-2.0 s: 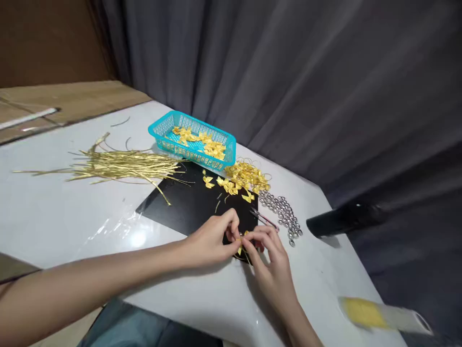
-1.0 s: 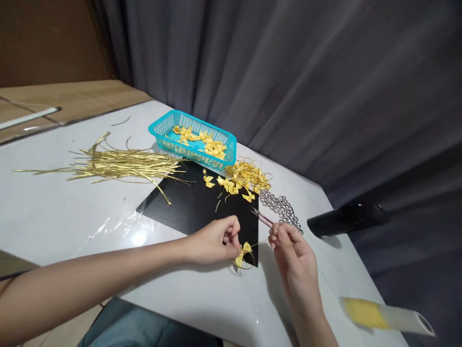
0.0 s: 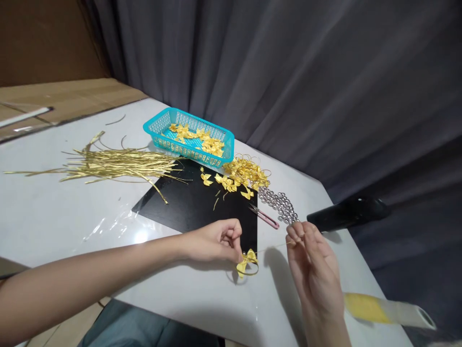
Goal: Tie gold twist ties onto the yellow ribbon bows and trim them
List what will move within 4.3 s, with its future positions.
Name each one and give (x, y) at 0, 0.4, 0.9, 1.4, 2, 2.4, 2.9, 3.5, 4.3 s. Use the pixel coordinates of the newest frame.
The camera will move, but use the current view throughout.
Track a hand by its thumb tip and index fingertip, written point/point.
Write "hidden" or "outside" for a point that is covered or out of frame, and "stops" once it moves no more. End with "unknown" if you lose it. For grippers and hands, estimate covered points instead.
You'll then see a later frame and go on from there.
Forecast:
right hand: (305, 228)/(303, 235) (317, 230)/(316, 235) (333, 231)/(336, 234) (338, 235)/(345, 239) (340, 240)/(353, 244) (332, 234)/(334, 241) (264, 240)/(265, 239) (252, 248)/(249, 251) (251, 255)/(248, 260)

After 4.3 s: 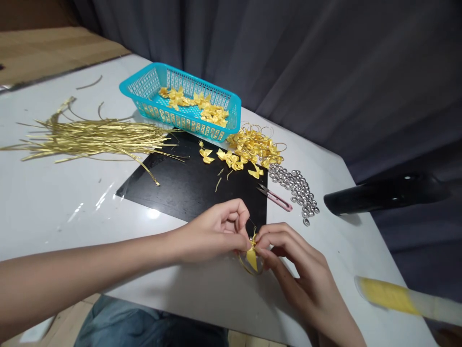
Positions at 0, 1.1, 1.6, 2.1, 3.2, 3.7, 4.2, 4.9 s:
yellow ribbon bow with gold tie: (253, 252) (255, 235) (250, 216) (243, 213) (243, 207) (244, 210) (243, 212) (243, 215)
pink thread snips: (276, 198) (276, 198) (269, 196) (269, 202) (270, 218) (266, 228) (263, 228) (259, 225)
left hand: (252, 248)/(241, 228) (256, 235)/(240, 225) (239, 217)/(233, 223) (243, 210)/(230, 199) (241, 206)/(230, 202) (244, 208)/(231, 198) (244, 209)/(230, 201) (243, 213)/(231, 204)
right hand: (261, 248)/(257, 254) (276, 238)/(272, 239) (271, 203)/(271, 199) (270, 205)/(277, 213) (271, 229)/(263, 218) (268, 227)/(259, 232) (265, 229)/(259, 234) (264, 230)/(258, 234)

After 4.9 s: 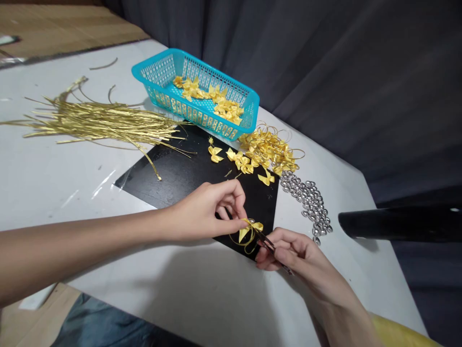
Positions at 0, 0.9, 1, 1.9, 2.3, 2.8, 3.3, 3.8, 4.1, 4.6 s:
yellow ribbon bow with gold tie: (250, 228) (249, 229) (250, 229) (250, 219) (247, 233) (246, 230) (243, 219) (241, 212) stops
pink thread snips: (269, 244) (270, 246) (279, 247) (278, 215) (288, 224) stops
left hand: (250, 226)/(237, 213) (250, 228)/(238, 215) (250, 227)/(238, 214) (251, 214)/(234, 202) (248, 230)/(237, 216) (243, 228)/(235, 212) (240, 218)/(232, 203) (239, 212)/(229, 199) (239, 208)/(230, 199) (240, 210)/(231, 202)
right hand: (272, 248)/(263, 250) (271, 247)/(267, 253) (282, 243)/(273, 246) (277, 218)/(276, 212) (252, 243)/(252, 242) (284, 246)/(282, 254) (319, 240)/(315, 246) (353, 247)/(350, 248) (341, 244)/(345, 238) (384, 253)/(380, 232)

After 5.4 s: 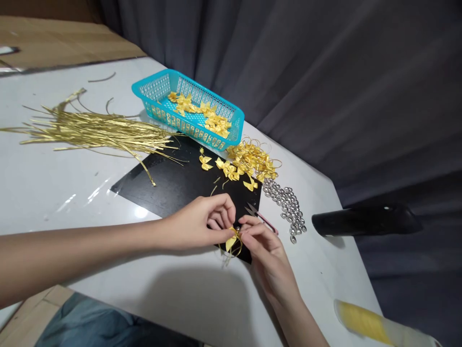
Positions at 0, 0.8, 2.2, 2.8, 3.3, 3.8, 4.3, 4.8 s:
yellow ribbon bow with gold tie: (234, 238) (233, 239) (233, 238) (234, 245) (233, 229) (233, 222) (234, 226) (238, 228)
left hand: (238, 234)/(231, 224) (240, 242)/(231, 222) (236, 243)/(229, 224) (232, 246)/(229, 235) (236, 229)/(226, 215) (234, 219)/(222, 207) (235, 224)/(222, 212) (239, 228)/(228, 212)
right hand: (243, 235)/(245, 239) (243, 231)/(240, 231) (250, 234)/(249, 243) (250, 234)/(247, 237) (243, 250)/(239, 253) (241, 239)/(238, 230) (238, 239)/(234, 231) (244, 241)/(237, 233)

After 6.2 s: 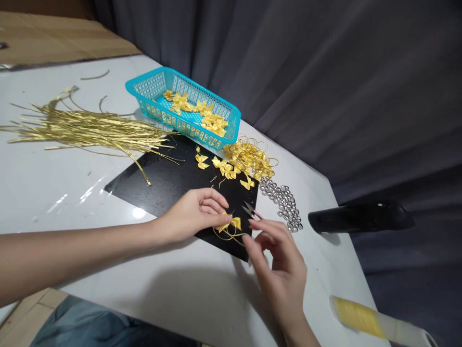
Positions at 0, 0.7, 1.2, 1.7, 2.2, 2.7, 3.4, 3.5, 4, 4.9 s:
yellow ribbon bow with gold tie: (231, 224) (233, 240) (234, 236) (233, 237) (231, 226) (228, 211) (222, 193) (220, 192) (225, 200) (231, 208)
left hand: (235, 221)/(226, 209) (236, 239)/(227, 229) (237, 236)/(224, 220) (232, 236)/(223, 222) (230, 224)/(220, 212) (228, 210)/(216, 200) (217, 196)/(206, 192) (214, 195)/(204, 190) (222, 200)/(209, 200) (226, 203)/(226, 204)
right hand: (247, 235)/(247, 223) (238, 232)/(239, 238) (241, 230)/(241, 231) (287, 218)/(288, 221) (320, 255)/(325, 254) (294, 284)/(297, 280) (225, 250)/(225, 259) (224, 257)/(226, 267) (228, 246)/(225, 247) (262, 220)/(259, 224)

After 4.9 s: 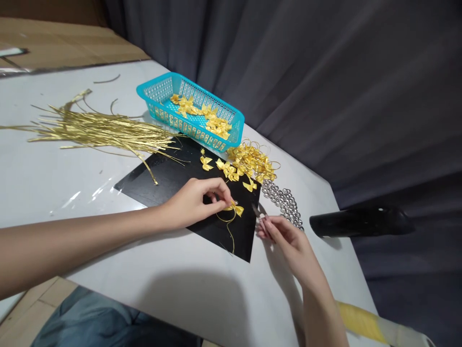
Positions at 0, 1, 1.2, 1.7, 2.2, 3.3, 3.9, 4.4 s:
pink thread snips: (262, 221) (243, 234) (242, 234) (242, 235) stops
left hand: (230, 204)/(230, 204) (227, 207)/(217, 196) (228, 207)/(217, 196) (229, 208)/(218, 197) (234, 209)/(221, 200) stops
right hand: (265, 221)/(261, 225) (243, 229)/(231, 233) (242, 229)/(230, 233) (244, 228)/(231, 236) (243, 231)/(231, 236) stops

